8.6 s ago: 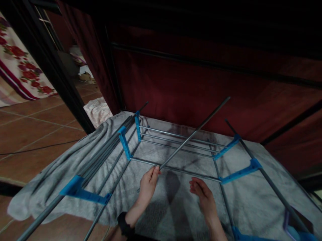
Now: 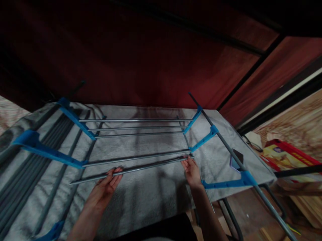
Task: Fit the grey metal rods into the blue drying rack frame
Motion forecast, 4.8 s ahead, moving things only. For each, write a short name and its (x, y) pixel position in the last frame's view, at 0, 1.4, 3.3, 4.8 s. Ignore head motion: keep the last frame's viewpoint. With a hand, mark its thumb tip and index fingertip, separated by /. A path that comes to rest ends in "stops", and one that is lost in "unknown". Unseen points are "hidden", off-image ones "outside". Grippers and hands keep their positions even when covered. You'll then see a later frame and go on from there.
grey metal rod: (141, 167) (140, 168) (148, 172) (161, 150)
left hand: (114, 173)/(114, 170) (111, 173)/(110, 171) (121, 173)/(121, 174) (147, 167)/(149, 168)
right hand: (188, 157)/(189, 159) (185, 156)/(186, 159) (185, 172)/(186, 167) (179, 149)/(177, 145)

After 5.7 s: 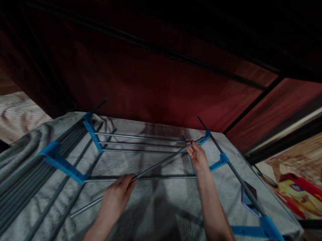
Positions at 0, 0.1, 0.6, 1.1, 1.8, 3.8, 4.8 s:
grey metal rod: (145, 172) (144, 170) (146, 162) (143, 154) (147, 126) (157, 131) (156, 132)
left hand: (133, 180)/(135, 178) (135, 176)/(137, 174) (137, 165)/(138, 164) (135, 156)/(139, 153) (142, 129)/(147, 129) (144, 132)/(149, 130) (93, 129)/(84, 123)
right hand: (191, 142)/(194, 145) (192, 140)/(195, 143) (194, 140)/(197, 141) (194, 139)/(197, 138) (203, 143)/(210, 139) unknown

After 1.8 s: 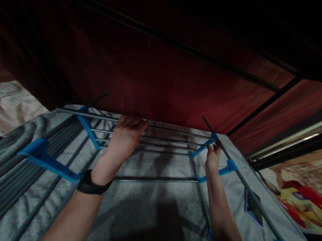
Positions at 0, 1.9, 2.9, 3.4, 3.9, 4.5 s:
grey metal rod: (148, 125) (159, 130) (158, 132) hidden hidden (159, 130)
left hand: (142, 128)/(148, 128) (144, 131)/(150, 129) (89, 125)/(80, 118) (91, 121)/(91, 117) (91, 122)/(93, 118) (91, 122)/(93, 118)

